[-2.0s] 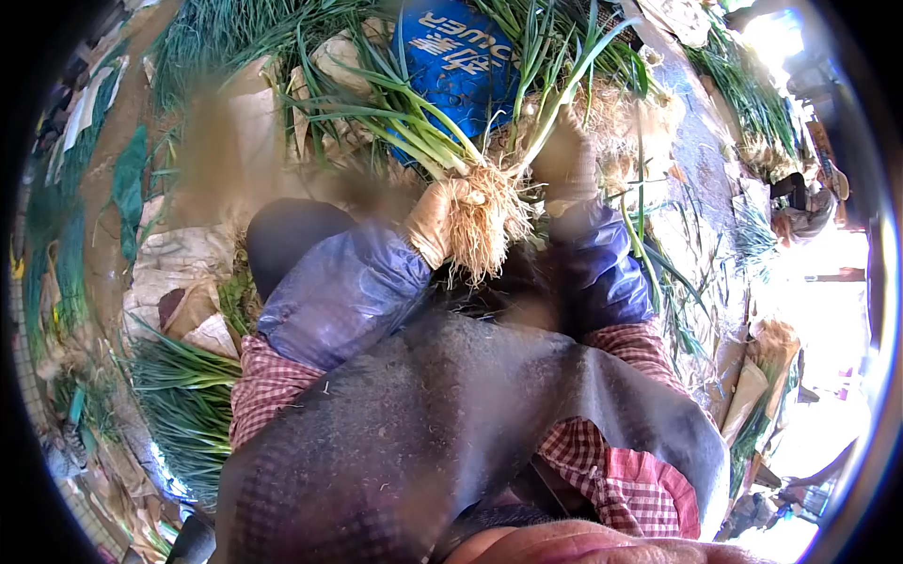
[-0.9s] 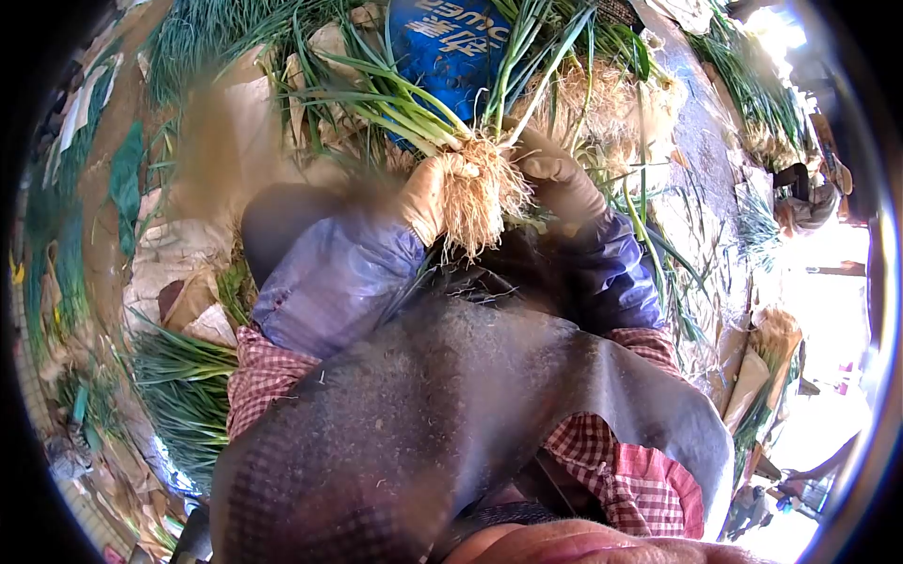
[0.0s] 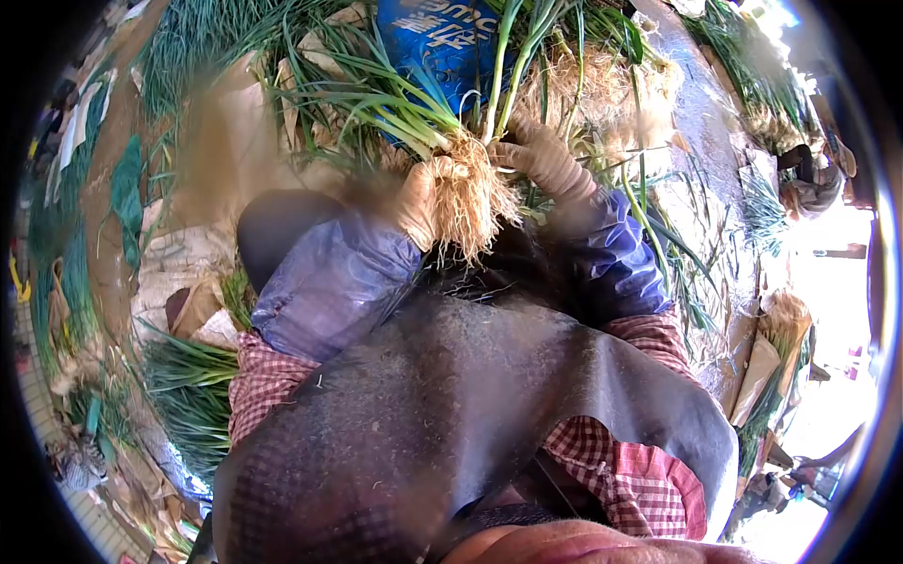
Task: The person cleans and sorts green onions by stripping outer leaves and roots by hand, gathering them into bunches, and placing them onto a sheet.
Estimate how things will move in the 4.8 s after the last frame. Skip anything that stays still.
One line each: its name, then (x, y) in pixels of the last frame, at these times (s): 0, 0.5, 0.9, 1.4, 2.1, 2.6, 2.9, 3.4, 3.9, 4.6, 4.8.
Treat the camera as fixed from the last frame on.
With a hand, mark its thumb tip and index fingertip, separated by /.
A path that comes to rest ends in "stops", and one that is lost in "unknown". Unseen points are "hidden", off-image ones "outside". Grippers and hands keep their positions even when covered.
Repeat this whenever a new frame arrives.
bunch of green onions: (419, 120) (421, 126) (431, 115) (355, 80) (389, 78) (393, 97) (407, 94) (409, 99) (425, 118) (420, 124) (424, 131)
left hand: (456, 170)/(477, 154) (458, 165)/(483, 161) (467, 156)/(500, 156) (357, 132)/(389, 120) (412, 106)/(438, 89) (435, 126)/(466, 115) (443, 125)/(499, 122) (440, 138)/(466, 132) (480, 171)/(495, 151) (486, 175)/(501, 152) (487, 188)/(506, 170)
right hand: (484, 149)/(478, 135) (504, 183)/(504, 175) (560, 136)/(566, 120) (528, 217)/(524, 210) (550, 172)/(534, 155) (653, 64)/(658, 68) (654, 63)/(662, 65) (521, 121)/(522, 115) (550, 81)/(537, 85) (524, 126)/(522, 105) (504, 124)/(502, 122)

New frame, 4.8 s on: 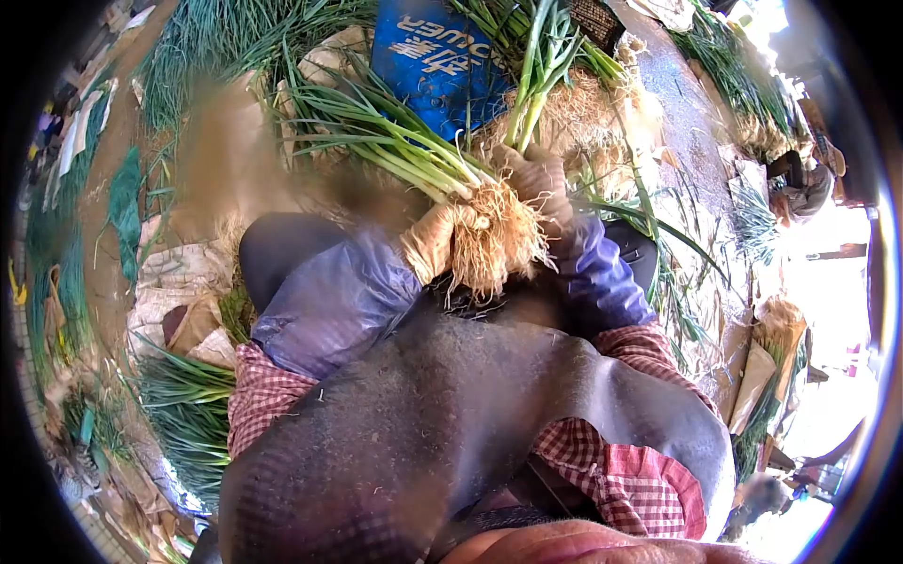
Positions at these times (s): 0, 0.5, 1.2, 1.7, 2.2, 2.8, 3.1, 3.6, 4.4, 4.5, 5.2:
bunch of green onions: (420, 158) (417, 156) (417, 152) (425, 159) (430, 158) (429, 160) (437, 162) (435, 160) (430, 157) (430, 153) (439, 160)
left hand: (481, 213)/(499, 195) (478, 216)/(502, 193) (467, 196)/(491, 187) (476, 215)/(499, 197) (477, 208)/(496, 190) (481, 218)/(494, 195) (483, 215)/(489, 190) (482, 215)/(489, 189) (470, 218)/(478, 198) (474, 214)/(481, 196) (485, 212)/(487, 178)
right hand: (497, 151)/(495, 148) (550, 92)/(543, 92) (504, 219)/(507, 211) (524, 99)/(506, 101) (499, 201)/(492, 202) (548, 162)/(541, 131) (536, 158)/(518, 139) (553, 202)/(543, 200) (506, 166)/(509, 176) (509, 165)/(516, 176) (549, 165)/(543, 166)

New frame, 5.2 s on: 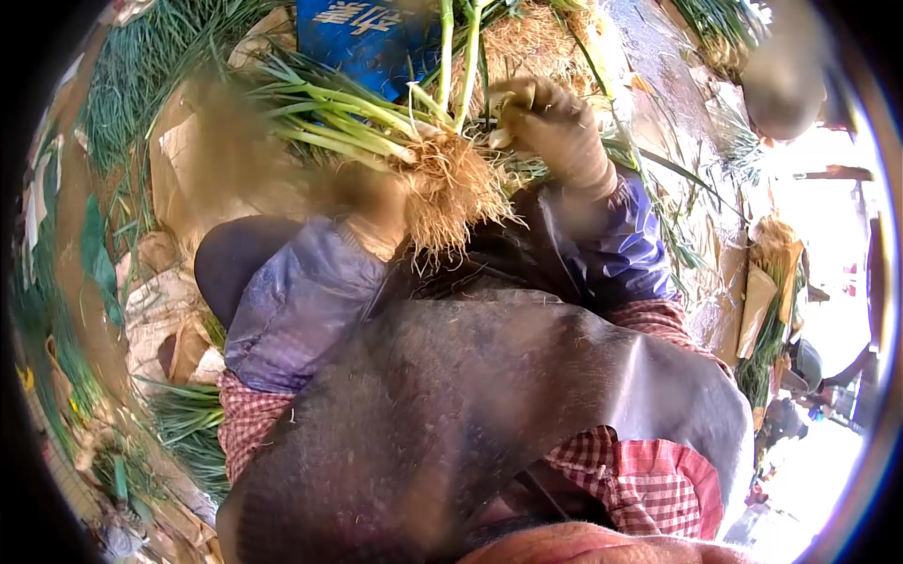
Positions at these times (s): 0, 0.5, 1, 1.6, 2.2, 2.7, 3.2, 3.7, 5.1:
bunch of green onions: (374, 127) (374, 135) (375, 133) (358, 129) (343, 135) (367, 126) (352, 122) (388, 83) (415, 90)
left hand: (437, 174)/(434, 135) (448, 185)/(449, 150) (437, 171)/(450, 154) (435, 187)/(445, 152) (427, 170)/(442, 142) (442, 176)/(451, 150) (439, 171)/(453, 148) (379, 114)/(387, 115) (325, 147)/(388, 159)
right hand: (501, 107)/(495, 110) (465, 133)/(465, 133) (467, 135)/(451, 121) (465, 101)/(465, 93) (471, 107)/(462, 106) (440, 173)/(447, 110) (432, 173)/(422, 119) (533, 116)/(486, 86) (488, 150)/(481, 97)

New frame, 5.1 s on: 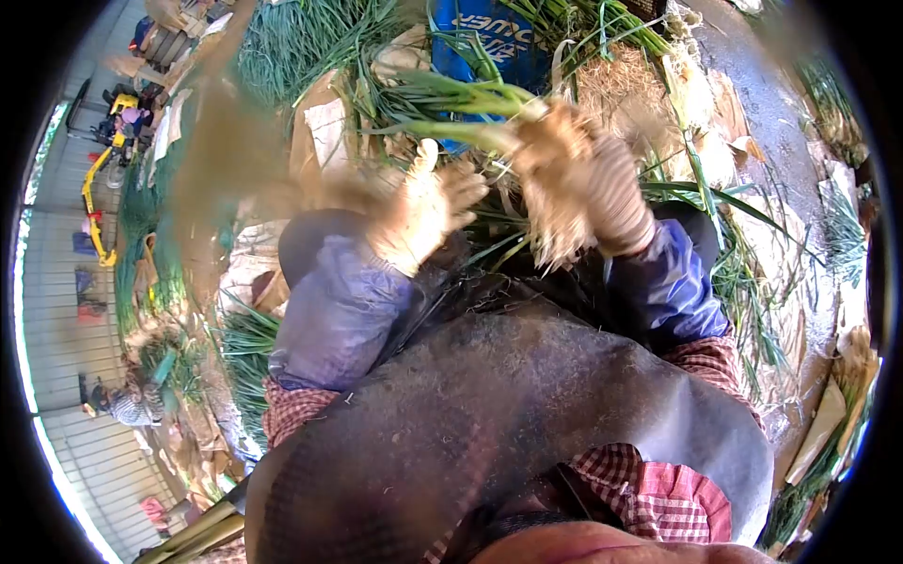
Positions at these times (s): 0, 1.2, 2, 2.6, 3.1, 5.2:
bunch of green onions: (487, 113) (311, 175) (386, 197) (314, 212) (385, 247) hidden
left hand: (423, 146)/(474, 167) (299, 368)/(341, 341) (357, 391)/(381, 318) (320, 380)/(330, 326) (325, 381)/(323, 328) unknown
right hand: (542, 168)/(541, 124) (629, 9)/(616, 6) (486, 108)/(473, 101) (642, 73)/(615, 56) (547, 112)/(544, 104) unknown

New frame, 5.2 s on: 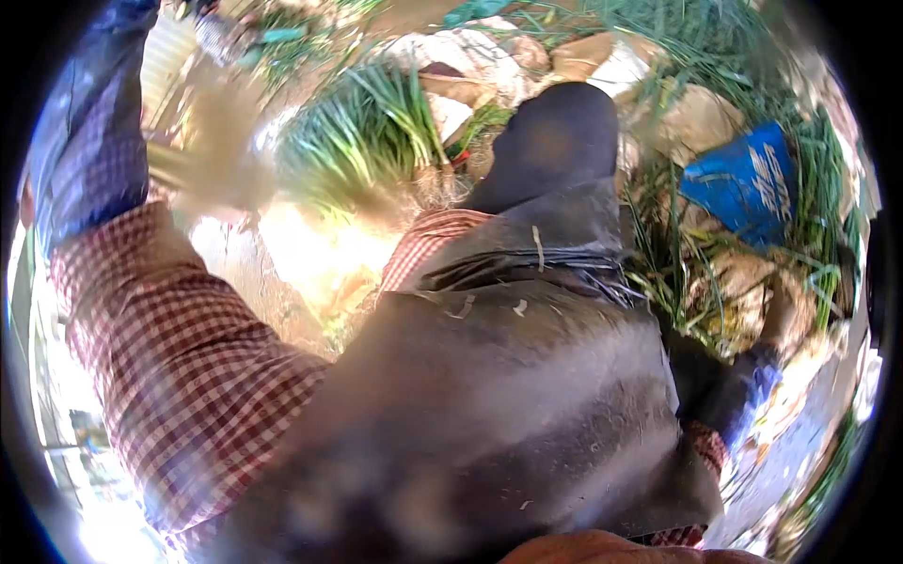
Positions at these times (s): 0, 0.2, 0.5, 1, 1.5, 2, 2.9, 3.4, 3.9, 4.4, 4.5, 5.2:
bunch of green onions: hidden hidden (323, 125) (318, 170) (311, 156) hidden hidden hidden hidden hidden hidden hidden
beige woven sack sheet: (303, 240) (303, 240) (303, 240) (303, 240) (303, 240) (303, 240) (380, 92) (324, 97) (287, 218) (280, 212) (278, 208) (275, 163)

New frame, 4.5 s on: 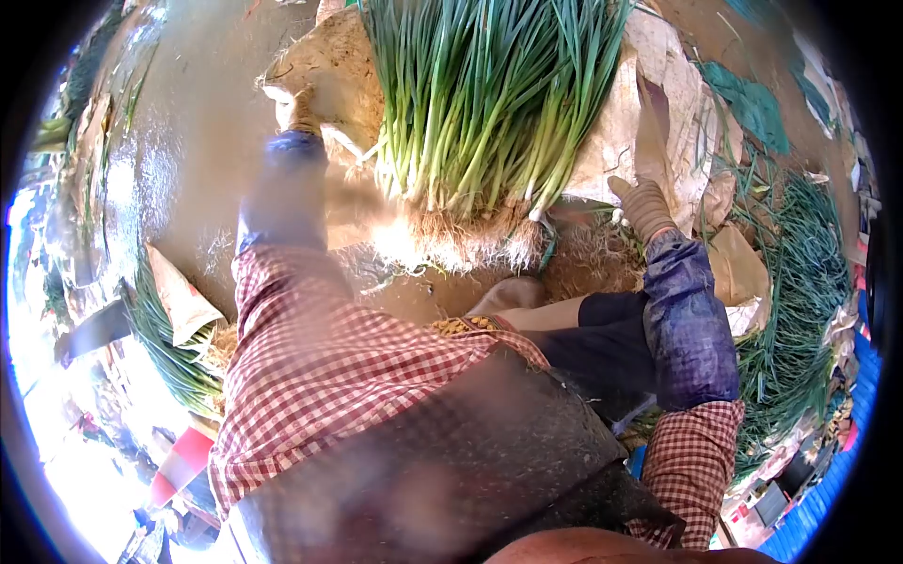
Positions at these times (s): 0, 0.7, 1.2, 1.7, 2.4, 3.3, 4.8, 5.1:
large pile of cleaned green onions: (483, 120) (483, 120) (548, 154) (463, 164) (214, 240) (215, 234) (195, 234) (206, 207)
beige woven sack sheet: (339, 85) (400, 39) (526, 88) (520, 128) (199, 178) (212, 189) (263, 159) (334, 143)
left hand: (309, 85)/(302, 77) (415, 71)/(425, 75) (600, 198)/(572, 197) (454, 123)/(464, 119) (160, 202)/(166, 195) (197, 209)/(197, 207) (313, 259)/(308, 237) (385, 213)/(381, 195)
right hand: (608, 180)/(628, 176) (594, 173)/(623, 188) (572, 228)/(591, 229) (741, 336)/(741, 325) (678, 468)/(675, 468) (723, 502)/(723, 492) (651, 510)/(646, 514) (628, 518)/(625, 521)

